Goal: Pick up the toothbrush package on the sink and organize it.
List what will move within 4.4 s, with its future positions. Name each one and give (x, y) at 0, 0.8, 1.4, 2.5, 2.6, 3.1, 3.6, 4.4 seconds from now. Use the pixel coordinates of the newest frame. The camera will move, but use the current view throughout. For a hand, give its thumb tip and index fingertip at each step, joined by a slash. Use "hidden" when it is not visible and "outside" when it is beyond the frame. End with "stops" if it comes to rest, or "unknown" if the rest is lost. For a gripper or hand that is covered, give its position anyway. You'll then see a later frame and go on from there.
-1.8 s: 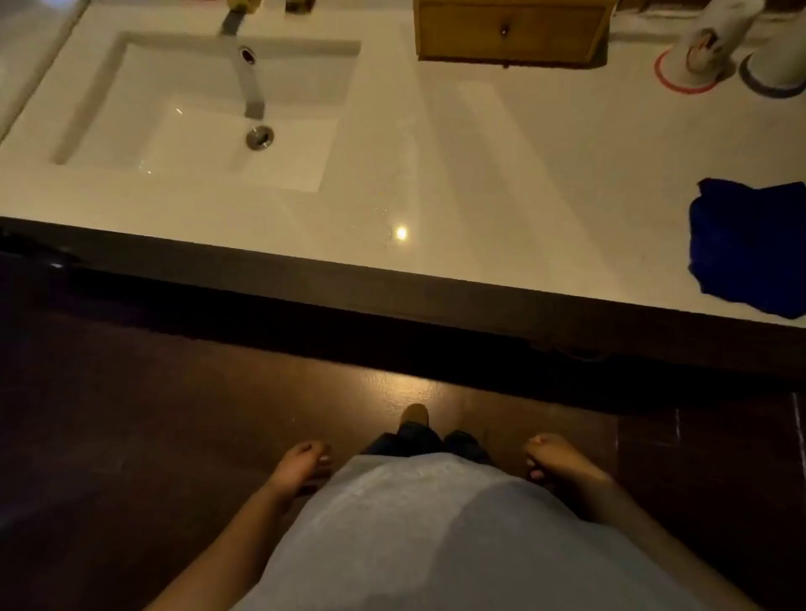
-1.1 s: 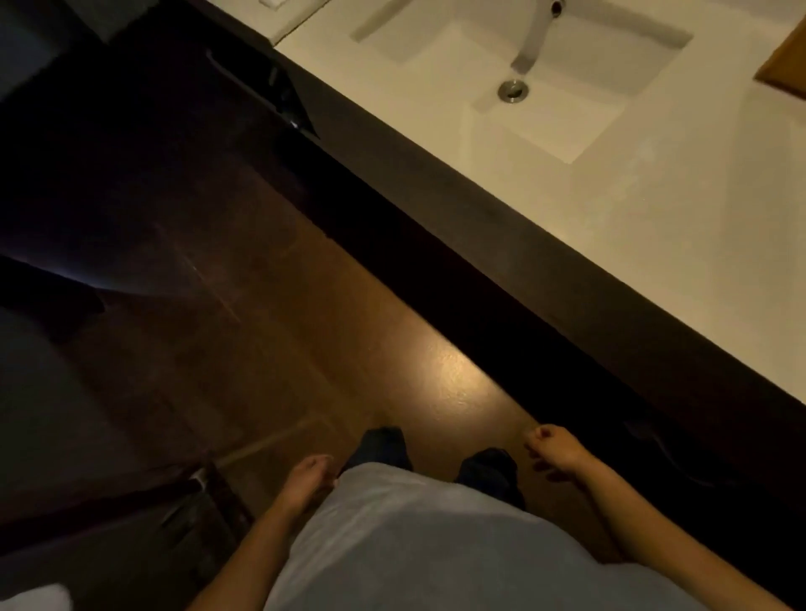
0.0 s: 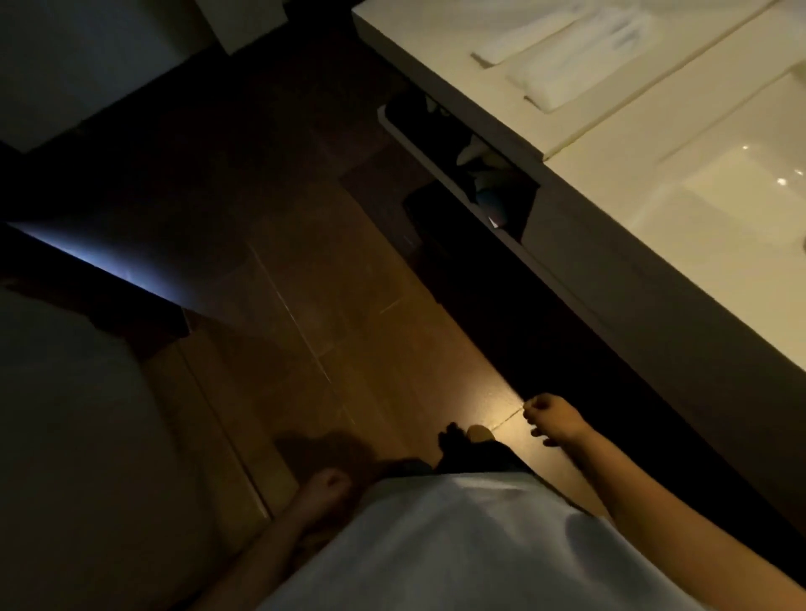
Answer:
white toothbrush package: (594, 68) (594, 68) (594, 68) (584, 62) (578, 61) (577, 71) (571, 67) (604, 56)
white toothbrush package: (579, 57) (579, 57) (579, 57) (575, 49) (576, 43) (574, 57) (582, 51) (597, 38)
white toothbrush package: (529, 37) (529, 37) (529, 37) (550, 35) (552, 36) (549, 51) (554, 49) hidden
left hand: (346, 482)/(352, 486) (346, 217)/(353, 222) (402, 208)/(404, 212) (544, 64)/(556, 29) (540, 66)/(561, 28) (544, 55)/(539, 53) (552, 52)/(551, 57) (553, 44)/(563, 43)
right hand: (527, 410)/(525, 411) (447, 364)/(450, 370) (510, 246)/(507, 242) (552, 60)/(580, 51) (579, 45)/(600, 42) (564, 62)/(574, 74) (558, 55)/(580, 71) (587, 57)/(593, 50)

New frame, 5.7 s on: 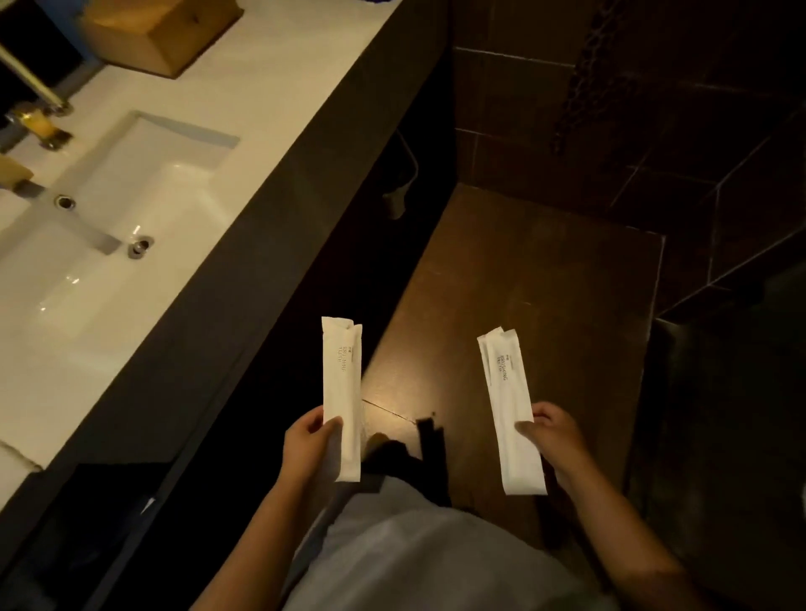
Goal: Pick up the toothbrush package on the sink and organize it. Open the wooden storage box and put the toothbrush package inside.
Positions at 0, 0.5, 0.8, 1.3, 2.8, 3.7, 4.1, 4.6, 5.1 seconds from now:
white toothbrush package: (514, 413) (586, 293) (612, 221) (556, 108) outside outside outside stops
white toothbrush package: (340, 399) (423, 259) (475, 163) (484, 168) (318, 18) (298, 5) outside outside outside
white toothbrush package: (500, 409) (576, 288) (604, 215) (554, 100) hidden hidden hidden hidden hidden
white toothbrush package: (356, 401) (440, 256) (495, 156) (497, 159) hidden hidden hidden hidden hidden
left hand: (339, 420)/(338, 407) (426, 265)/(428, 263) (480, 161)/(477, 161) (498, 170)/(490, 167) (327, 9)/(322, 11) outside (317, 9)/outside outside outside
right hand: (514, 423)/(519, 418) (586, 297)/(593, 294) (616, 225)/(624, 213) (568, 97)/(568, 93) outside outside (321, 7)/outside outside outside

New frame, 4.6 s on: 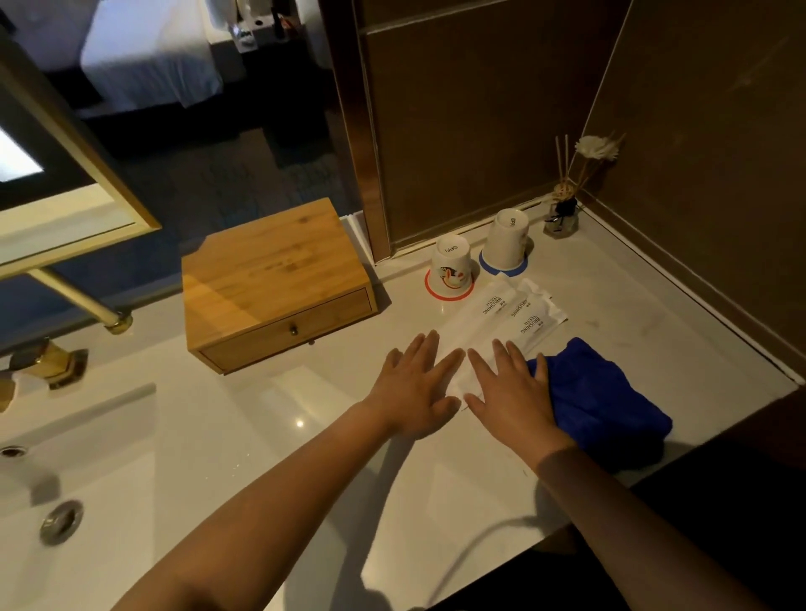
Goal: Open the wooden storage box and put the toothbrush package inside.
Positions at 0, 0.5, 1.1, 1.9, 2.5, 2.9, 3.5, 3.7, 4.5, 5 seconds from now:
white toothbrush package: (514, 343) (506, 346) (506, 346) (506, 346) (506, 346) (506, 346) (502, 349) (475, 331) (289, 353) (294, 352)
wooden storage box drawer: (291, 328) (291, 328) (292, 329) (320, 412) stops
left hand: (460, 396)/(460, 345) (260, 289)/(259, 256) stops
right hand: (464, 389)/(471, 342) (328, 343)/(339, 338) (288, 328)/(281, 348) (317, 417)/(313, 428) (327, 422)/(320, 429) (472, 364)/(468, 326) (477, 360)/(476, 360) (453, 331)/(460, 331) (276, 394)/(267, 383) (272, 380)/(282, 353)

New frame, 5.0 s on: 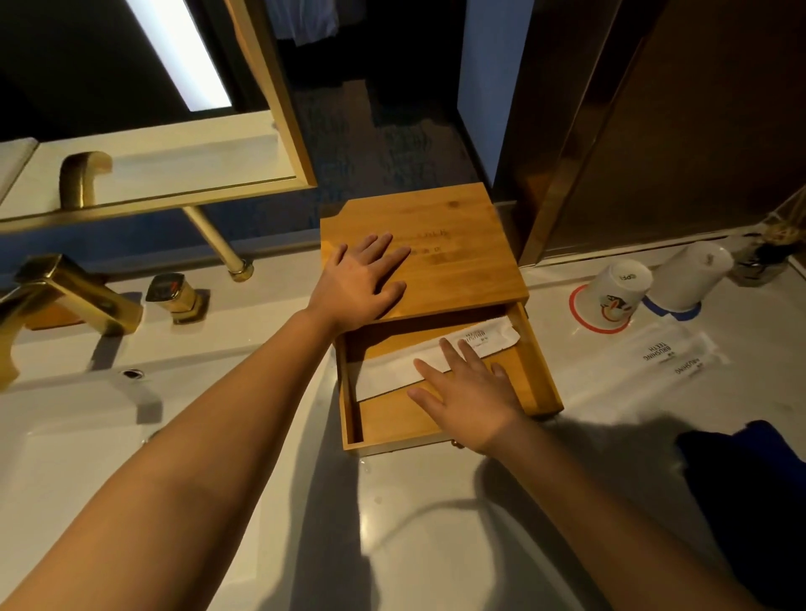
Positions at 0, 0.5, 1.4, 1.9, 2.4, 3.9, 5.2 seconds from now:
white toothbrush package: (435, 358) (427, 333) (424, 323) stops
white toothbrush package: (630, 372) (630, 372) (630, 372) (630, 372) (630, 372) (548, 343) (432, 353)
right hand: (409, 385)/(414, 352) (413, 370)/(417, 330) (420, 352)/(422, 316) (434, 361)/(439, 338) (610, 416)/(624, 360) (556, 356)/(557, 333) (415, 389)/(426, 351)

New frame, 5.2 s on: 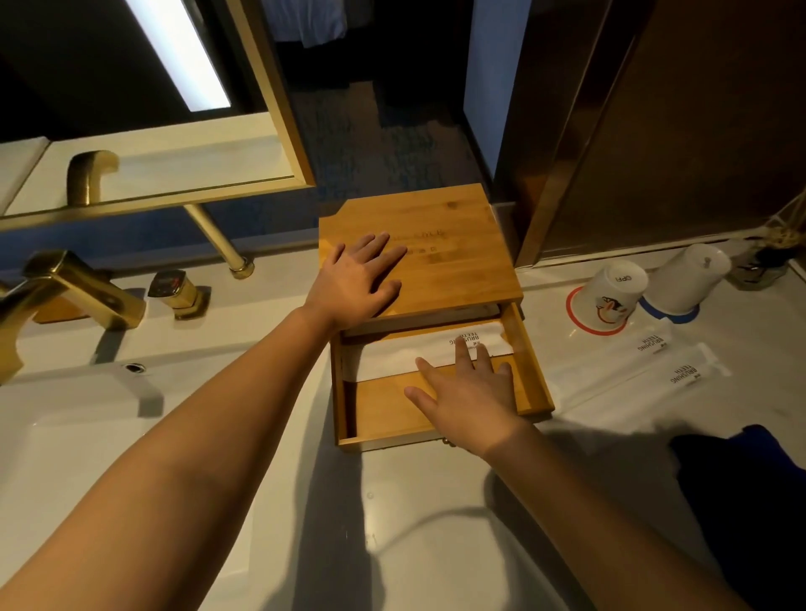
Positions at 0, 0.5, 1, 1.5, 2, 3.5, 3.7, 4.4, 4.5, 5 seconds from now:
white toothbrush package: (652, 393) (652, 393) (652, 393) (640, 404) (623, 392) (435, 382) (436, 380) (437, 378) (436, 377) (430, 373)
right hand: (407, 387)/(420, 349) (409, 376)/(420, 338) (610, 415)/(615, 391) (650, 437)/(638, 419) (631, 413)/(634, 397) (380, 424)/(372, 391) (374, 417)/(374, 385) (391, 411)/(397, 381) (390, 411)/(395, 382) (607, 378)/(596, 339)

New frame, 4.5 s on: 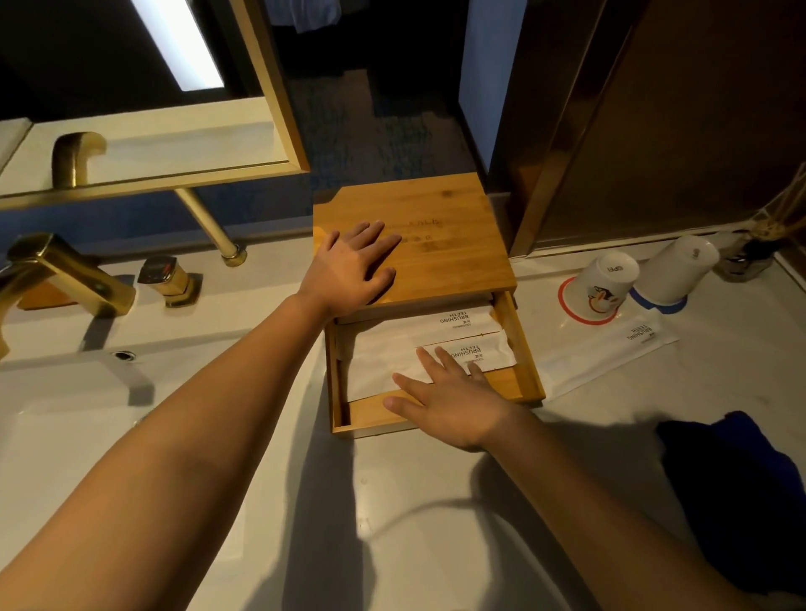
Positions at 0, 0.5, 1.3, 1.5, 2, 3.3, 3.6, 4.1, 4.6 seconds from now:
white toothbrush package: (607, 355) (607, 355) (610, 366) (550, 333) (434, 369) (429, 389) stops
wooden storage box drawer: (440, 418) (440, 418) (440, 418) (440, 418) (440, 418) (440, 418) (440, 418) (435, 411) (430, 368)
right hand: (386, 397)/(390, 369) (598, 366)/(589, 328) (613, 371)/(609, 347) (556, 358)/(553, 323) (414, 391)/(397, 354) (409, 411)/(404, 408) (464, 443)/(466, 459) (432, 416)/(419, 429) (425, 369)/(414, 379)

